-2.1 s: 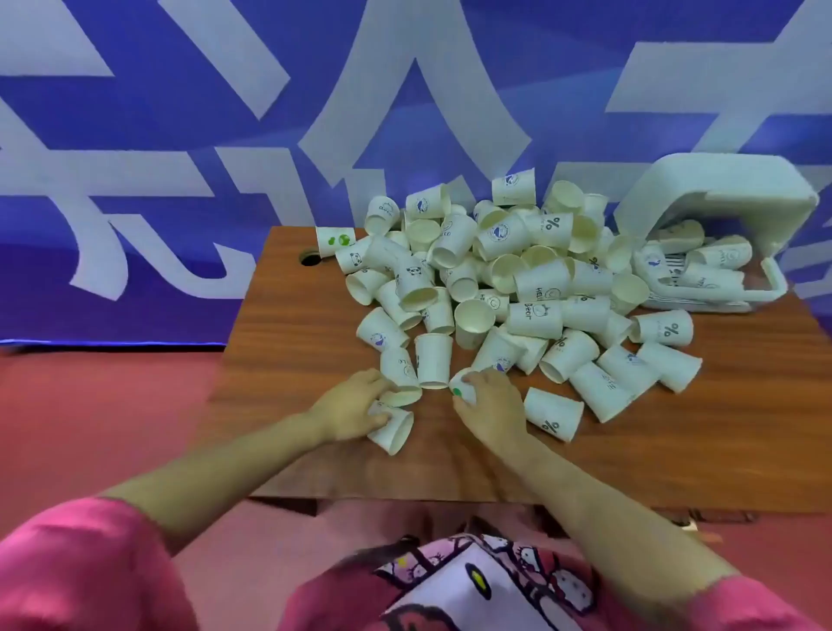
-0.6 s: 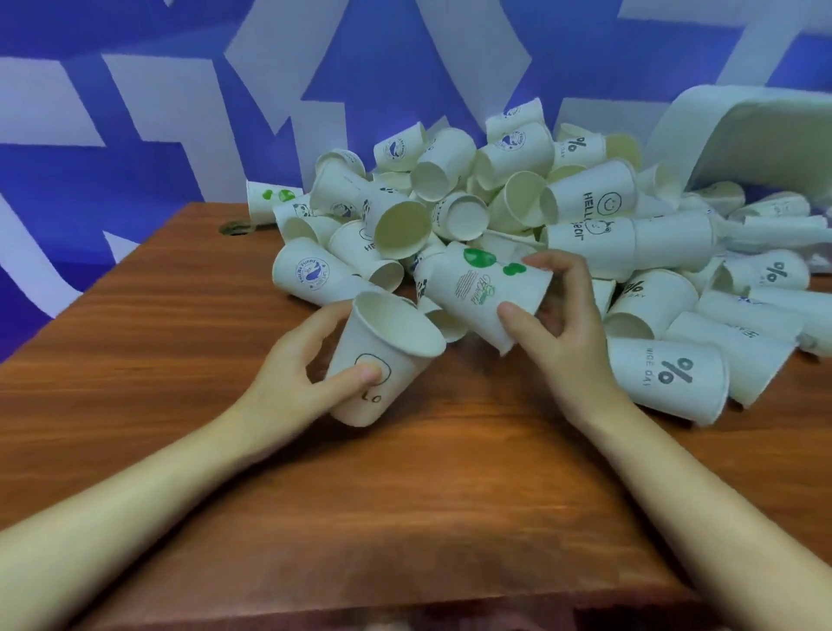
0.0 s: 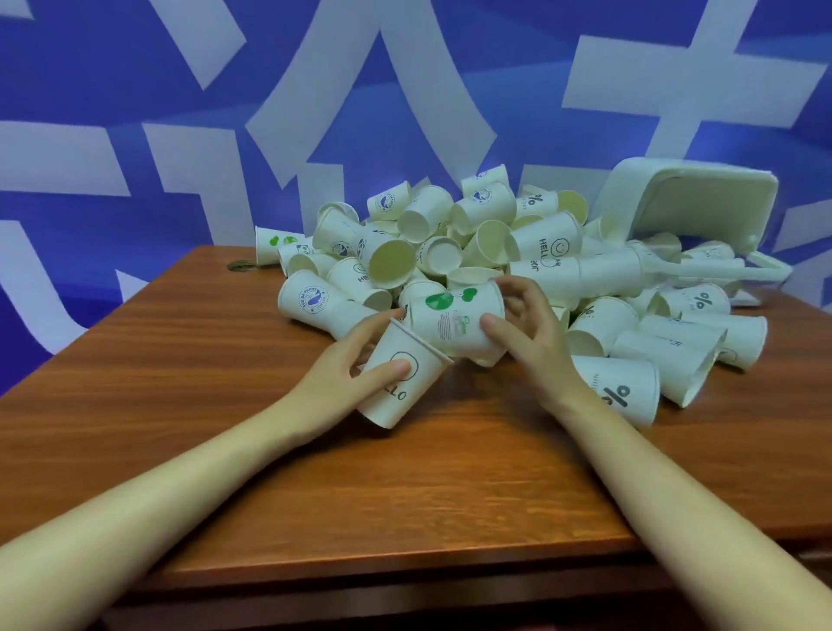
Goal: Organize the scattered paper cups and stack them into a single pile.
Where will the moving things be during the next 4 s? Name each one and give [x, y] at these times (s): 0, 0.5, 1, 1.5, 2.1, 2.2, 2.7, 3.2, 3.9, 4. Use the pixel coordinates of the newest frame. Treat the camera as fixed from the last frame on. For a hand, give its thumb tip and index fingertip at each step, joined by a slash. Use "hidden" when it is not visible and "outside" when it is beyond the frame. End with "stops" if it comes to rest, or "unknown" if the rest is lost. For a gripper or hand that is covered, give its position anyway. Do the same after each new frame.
HELLO smiley paper cup (stack base): [400, 376] [411, 359] [454, 362] [454, 355] [443, 354] [437, 358] [424, 364] [416, 348] [445, 362] [452, 366]
paper cup with green leaves: [458, 319] [427, 324] hidden hidden hidden hidden hidden hidden hidden hidden
HELLO smiley paper cup: [354, 321] [354, 321] [354, 321] [376, 336] [385, 274] [400, 274] [425, 308] hidden hidden hidden
paper cup with blue round logo: [497, 307] [497, 307] [497, 307] [497, 307] [497, 307] [497, 307] [497, 307] [478, 325] [516, 254] [495, 260]
left hand: [411, 363]/[412, 311] [404, 342]/[399, 293] [338, 298]/[344, 264] [389, 363]/[397, 297] [346, 230]/[364, 233] [367, 223]/[376, 228] [432, 305]/[421, 278] [419, 301]/[416, 283] [447, 318]/[435, 288] [447, 312]/[443, 292]
right hand: [480, 320]/[485, 287] [438, 346]/[421, 309] [445, 347]/[455, 290] [441, 352]/[455, 294] [439, 348]/[448, 289] [446, 352]/[445, 291] [431, 349]/[433, 302] [476, 309]/[483, 266] [546, 247]/[541, 223] [518, 256]/[516, 226]

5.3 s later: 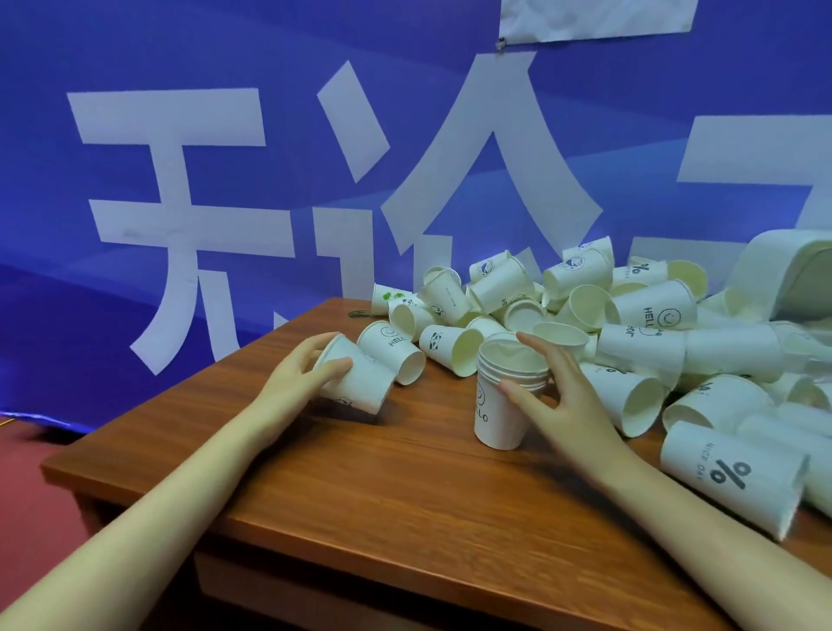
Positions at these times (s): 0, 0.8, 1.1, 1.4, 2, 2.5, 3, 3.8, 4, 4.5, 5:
HELLO smiley paper cup (stack base): [506, 406] [501, 409] [490, 409] [492, 412] [483, 403] [542, 426] [562, 427] [489, 402] [496, 406] [498, 400] [527, 393]
paper cup with blue round logo: [354, 375] [503, 313] [486, 322] [489, 331] [494, 342] hidden hidden hidden hidden hidden hidden
percent-sign NICE DAY paper cup: [733, 476] [733, 476] [733, 476] [733, 476] [733, 476] [745, 473] [727, 400] [538, 327] [534, 333] hidden hidden
HELLO smiley paper cup: [391, 351] [391, 351] [391, 351] [391, 351] [391, 351] [391, 351] [391, 351] [391, 351] [391, 351] [391, 351] [412, 346]
left hand: [352, 355]/[347, 332] [493, 304]/[492, 279] [481, 320]/[489, 289] [469, 303]/[492, 294] [505, 345]/[501, 317] [570, 389]/[548, 329] [573, 382]/[554, 336] [509, 341]/[512, 325] [512, 336]/[512, 317] [492, 326]/[506, 318] [418, 310]/[368, 325]
right hand: [497, 384]/[511, 334] [497, 385]/[512, 336] [512, 374]/[506, 347] [524, 369]/[507, 345] [535, 360]/[525, 341] [691, 410]/[690, 396] [703, 413]/[739, 378] [536, 319]/[528, 299] [525, 342]/[520, 315] [514, 350]/[539, 309] [516, 350]/[544, 309]

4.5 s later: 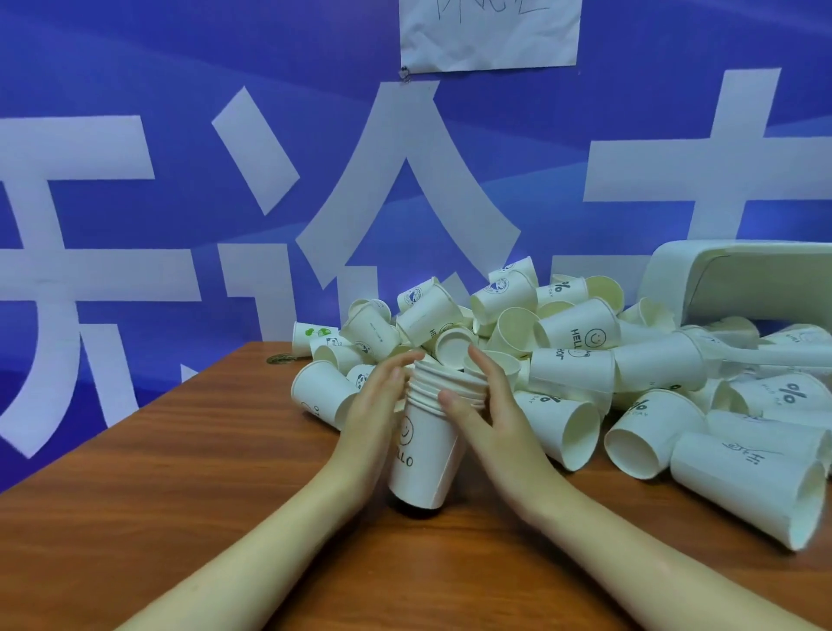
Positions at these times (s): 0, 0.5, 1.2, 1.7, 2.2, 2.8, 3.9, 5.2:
HELLO smiley paper cup (stack base): [429, 453] [461, 439] [459, 445] [461, 442] [424, 457] [426, 454] [467, 467] [503, 467]
HELLO smiley paper cup: [324, 393] [334, 395] [337, 415] [326, 404] [401, 343] [428, 381] hidden hidden
white paper cup with small lettering: hidden hidden hidden [576, 376] [576, 376] [576, 376] [546, 319] [501, 378]
panda paper cup: [364, 379] [364, 379] [364, 379] [364, 379] [364, 379] [364, 379] [364, 379] [393, 390]
left hand: [414, 367]/[430, 355] [337, 353]/[285, 373] [331, 372]/[326, 379] [336, 382]/[333, 380] [412, 334]/[400, 284] [437, 395]/[436, 345] [475, 396]/[462, 354] [397, 413]/[412, 363]
right hand: [441, 392]/[464, 342] [443, 392]/[471, 341] [445, 401]/[466, 343] [445, 399]/[468, 344] [413, 410]/[432, 349] [486, 393]/[480, 349] [567, 310]/[560, 284] [480, 416]/[502, 321]

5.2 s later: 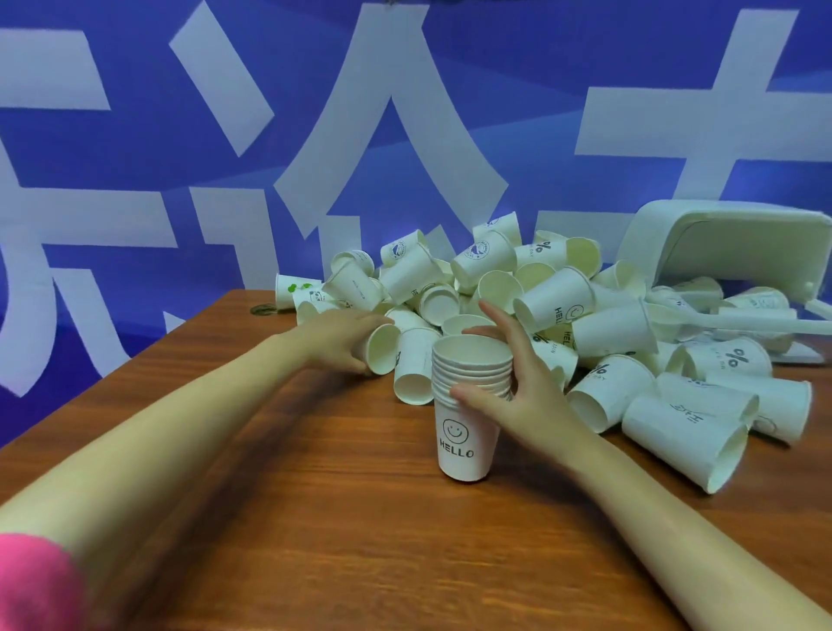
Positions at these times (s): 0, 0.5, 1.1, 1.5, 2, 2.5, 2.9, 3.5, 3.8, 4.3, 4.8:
HELLO smiley paper cup (stack base): [468, 432] [463, 424] [452, 423] [460, 415] [434, 411] [435, 416] [435, 418] [453, 418] [501, 372] [541, 356] [558, 354]
panda paper cup: [374, 346] [394, 294] [452, 338] [468, 340] hidden hidden hidden hidden hidden hidden hidden
percent-sign NICE DAY paper cup: [531, 392] [531, 392] [531, 392] [541, 386] [542, 311] [495, 289] [480, 310] [483, 338] hidden hidden hidden
paper cup with cartoon drawing: [465, 327] [465, 327] [465, 327] [465, 327] [465, 327] [465, 327] [465, 327] [465, 327] [465, 327] [496, 353] [489, 295]
left hand: [378, 370]/[393, 322] [408, 269]/[383, 221] [464, 348]/[453, 300] [468, 379]/[460, 322] [441, 352]/[431, 306] [450, 347]/[447, 310] [455, 341]/[448, 301] [437, 353]/[449, 337] [432, 346]/[441, 337] [490, 335]/[473, 298] [478, 281]/[456, 240]
right hand: [451, 388]/[476, 297] [451, 385]/[476, 318] [453, 380]/[455, 325] [537, 402]/[526, 342] [545, 311]/[544, 279] [506, 275]/[500, 259] [481, 291]/[468, 228] [460, 355]/[481, 294] [497, 333]/[537, 276] [538, 306]/[593, 264] [559, 298]/[614, 255]

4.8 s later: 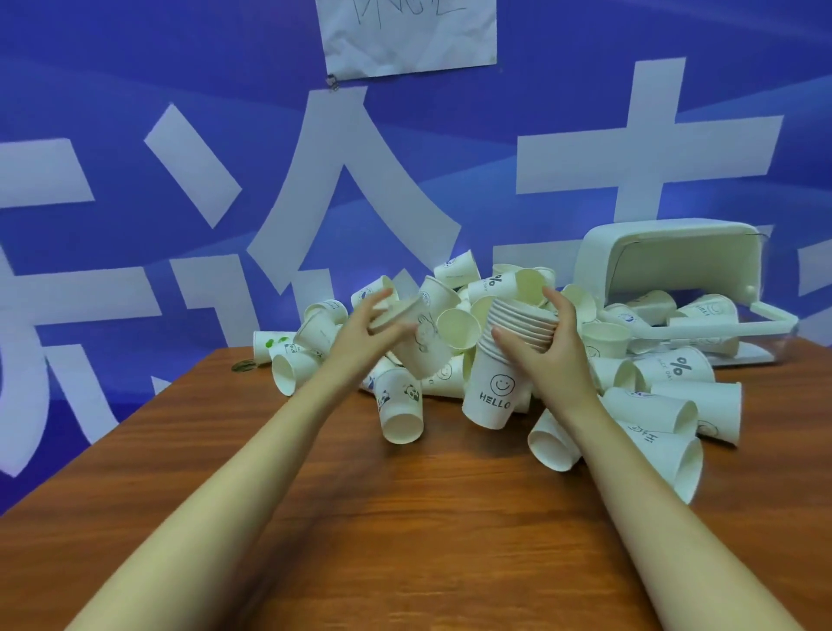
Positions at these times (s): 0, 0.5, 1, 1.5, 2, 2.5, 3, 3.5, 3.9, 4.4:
HELLO smiley paper cup (stack base): [501, 381] [415, 473] [407, 469] [309, 427] [323, 425] [358, 455] [357, 452] [402, 433] [423, 411] [419, 413]
paper cup with cartoon drawing: [415, 337] [376, 350] [372, 383] hidden hidden hidden hidden hidden hidden hidden
panda paper cup: [399, 405] [403, 404] [406, 404] [410, 404] [405, 367] [361, 330] [365, 365] hidden hidden hidden
left hand: [420, 322]/[400, 287] [401, 339]/[394, 285] [398, 424]/[391, 359] [315, 360]/[288, 316] [326, 369]/[309, 332] [343, 372]/[358, 343] [345, 370]/[349, 341] [350, 365]/[352, 334] [320, 313]/[288, 323] [333, 302]/[319, 304]
right hand: [492, 331]/[540, 286] [393, 424]/[407, 347] [412, 407]/[405, 368] [410, 379]/[438, 365] [391, 352]/[421, 335] [354, 330]/[388, 295] [365, 387]/[377, 341] [387, 397]/[421, 326] [400, 385]/[441, 317] [399, 382]/[438, 319]

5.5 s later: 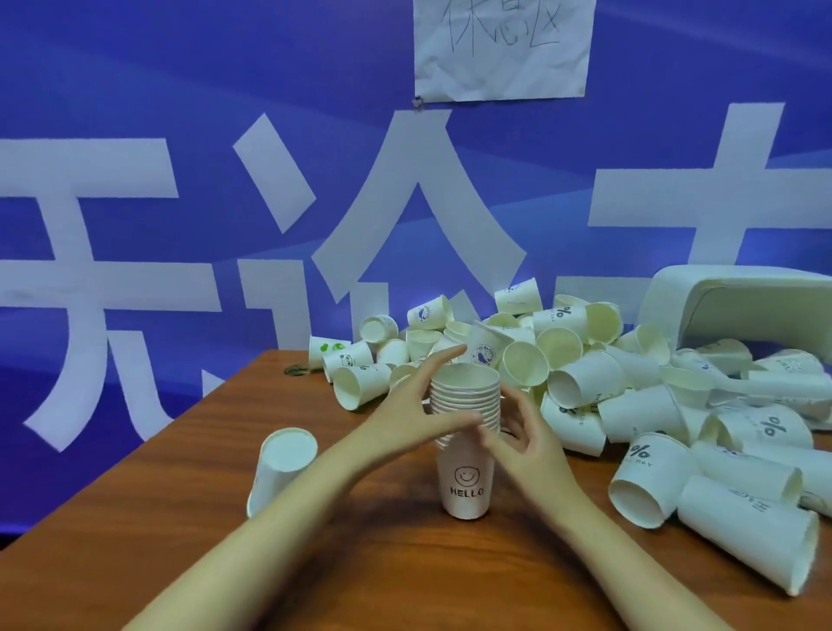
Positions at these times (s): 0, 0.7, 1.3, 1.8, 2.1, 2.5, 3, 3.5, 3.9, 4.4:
HELLO smiley paper cup (stack base): [465, 468] [350, 509] [262, 514] [219, 525] [365, 476] [477, 460] [458, 480] [479, 461] [500, 456] [475, 466]
HELLO smiley paper cup: [281, 472] [281, 472] [306, 466] [327, 461] [477, 355] [528, 332] [472, 368] [498, 366] hidden hidden
paper cup with blue round logo: hidden [409, 407] [409, 407] [409, 407] [409, 407] [409, 407] [409, 407] [409, 407] [414, 413] [400, 290]
left hand: [484, 409]/[476, 348] [377, 442]/[337, 362] [282, 461]/[263, 380] [245, 456]/[207, 366] [393, 423]/[367, 355] [502, 407]/[473, 351] [453, 382]/[439, 336] [399, 368]/[393, 355] [429, 397]/[408, 389] [407, 290]/[374, 265]
right hand: [472, 430]/[483, 384] [398, 486]/[377, 456] [367, 446]/[361, 422] [297, 435]/[317, 420] [491, 358]/[480, 361] [542, 348]/[522, 345] [486, 379]/[508, 325] [461, 416]/[512, 343] [473, 411]/[526, 336] [475, 397]/[494, 349]

